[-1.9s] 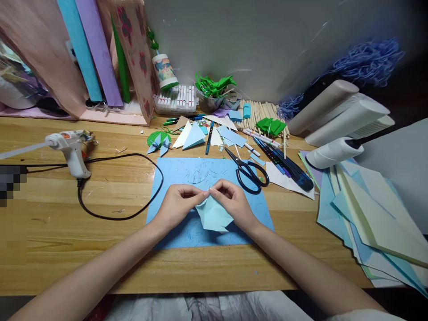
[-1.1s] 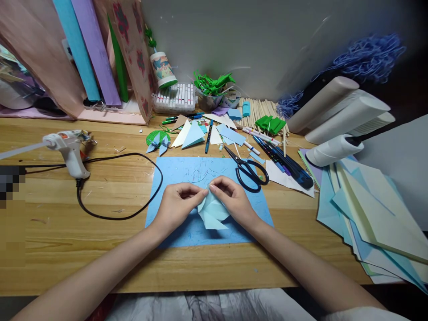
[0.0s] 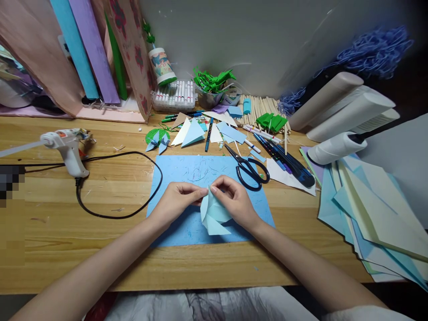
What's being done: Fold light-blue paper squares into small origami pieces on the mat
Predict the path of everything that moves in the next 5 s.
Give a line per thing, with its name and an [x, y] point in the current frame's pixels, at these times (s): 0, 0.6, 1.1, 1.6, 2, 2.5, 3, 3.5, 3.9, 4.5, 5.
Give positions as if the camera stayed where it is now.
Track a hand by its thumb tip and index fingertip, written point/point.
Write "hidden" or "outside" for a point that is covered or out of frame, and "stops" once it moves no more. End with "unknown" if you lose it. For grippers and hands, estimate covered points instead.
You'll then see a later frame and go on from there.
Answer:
light-blue origami paper: [215, 215] [213, 214] [213, 215] [215, 216] [214, 216] [215, 214] [217, 212] [217, 211] [216, 211] [222, 203] [215, 209]
left hand: [210, 192]/[210, 195] [209, 192]/[210, 196] [210, 191]/[211, 194] [211, 194]/[210, 196] [210, 195]/[209, 200] [211, 197]/[209, 198] [211, 199]/[207, 194] [211, 201]/[207, 188] [210, 198]/[205, 190] [212, 199]/[212, 198] [210, 196]/[203, 183]
right hand: [212, 188]/[212, 192] [211, 188]/[212, 192] [211, 188]/[212, 192] [210, 190]/[211, 194] [208, 190]/[208, 193] [209, 189]/[209, 192] [209, 192]/[209, 192] [210, 191]/[210, 192] [212, 188]/[213, 190] [216, 185]/[219, 186] [213, 191]/[213, 192]

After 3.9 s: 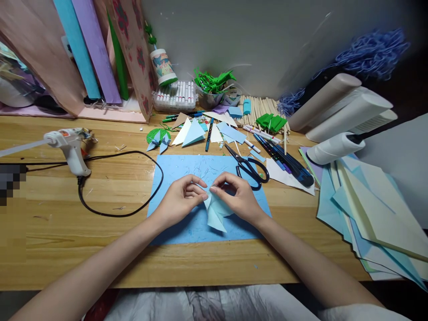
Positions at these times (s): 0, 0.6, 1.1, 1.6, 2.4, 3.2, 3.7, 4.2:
light-blue origami paper: [217, 210] [222, 202] [216, 207] [207, 206] [205, 195] [207, 184] [205, 194] [205, 199]
left hand: [211, 197]/[206, 189] [213, 197]/[212, 196] [211, 194]/[204, 182] [209, 194]/[203, 188] [201, 182]/[191, 178] [200, 178]/[192, 185] [198, 177]/[195, 192] [197, 177]/[200, 186]
right hand: [212, 187]/[214, 189] [217, 184]/[220, 185] [213, 189]/[213, 191] [211, 192]/[212, 196] [213, 188]/[209, 185] [212, 185]/[205, 183] [214, 190]/[201, 172] [217, 197]/[198, 178]

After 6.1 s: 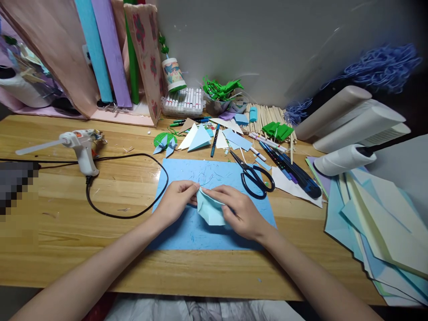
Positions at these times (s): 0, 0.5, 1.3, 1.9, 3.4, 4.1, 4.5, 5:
light-blue origami paper: [211, 209] [218, 221] [213, 213] [212, 210] [216, 223] stops
left hand: [203, 185]/[204, 196] [213, 195]/[213, 198] [204, 187]/[199, 196] [210, 198]/[205, 194] [213, 207]/[209, 205] [214, 204]/[211, 206] stops
right hand: [220, 204]/[203, 191] [207, 204]/[210, 203] [213, 200]/[206, 202] [216, 196]/[214, 197] [215, 197]/[215, 203] [215, 195]/[215, 202] [213, 197]/[213, 201] [215, 196]/[213, 198]

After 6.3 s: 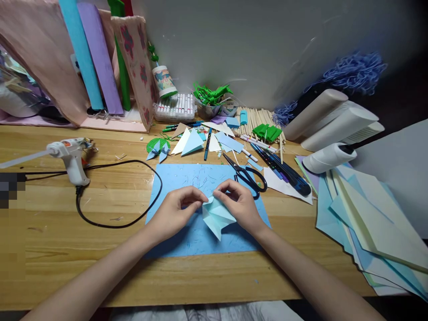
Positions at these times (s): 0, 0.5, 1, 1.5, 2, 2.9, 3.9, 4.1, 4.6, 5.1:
light-blue origami paper: [217, 217] [218, 214] [206, 213] [203, 218] [209, 202] [207, 209] [203, 215] stops
left hand: [205, 204]/[208, 202] [209, 207]/[206, 205] [206, 203]/[206, 194] [206, 201]/[201, 194] [203, 193]/[201, 191] [201, 189]/[197, 201] [200, 188]/[190, 201] [199, 188]/[190, 201] [203, 191]/[200, 203] [202, 190]/[202, 200]
right hand: [214, 192]/[217, 195] [215, 195]/[213, 202] [210, 204]/[210, 206] [215, 199]/[212, 205] [214, 196]/[212, 198] [216, 203]/[203, 192] [210, 211]/[197, 202] [209, 213]/[196, 202] [206, 218]/[197, 206] [208, 214]/[197, 205]

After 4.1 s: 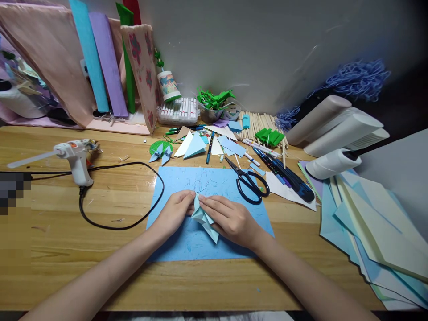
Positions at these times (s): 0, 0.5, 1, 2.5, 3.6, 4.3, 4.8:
light-blue origami paper: [204, 219] [203, 223] [204, 220] [206, 222] [212, 219] [213, 224] [214, 221]
left hand: [201, 191]/[192, 204] [206, 194]/[202, 206] [204, 193]/[204, 204] [201, 196]/[208, 207] [205, 205]/[202, 205] [210, 208]/[204, 208] [210, 204]/[205, 205]
right hand: [211, 216]/[198, 205] [208, 222]/[198, 210] [209, 218]/[199, 209] [213, 219]/[202, 214] [211, 200]/[213, 201] [209, 203]/[212, 208] [211, 201]/[214, 204]

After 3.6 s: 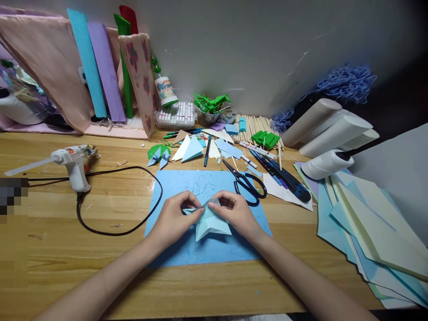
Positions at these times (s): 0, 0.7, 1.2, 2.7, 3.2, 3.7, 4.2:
light-blue origami paper: [210, 222] [211, 227] [213, 224] [213, 232] [210, 230] [211, 233] [214, 236]
left hand: [203, 208]/[201, 209] [208, 211]/[203, 212] [208, 207]/[204, 208] [211, 218]/[206, 214] [208, 206]/[207, 210] [209, 211]/[207, 214] [209, 218]/[207, 217]

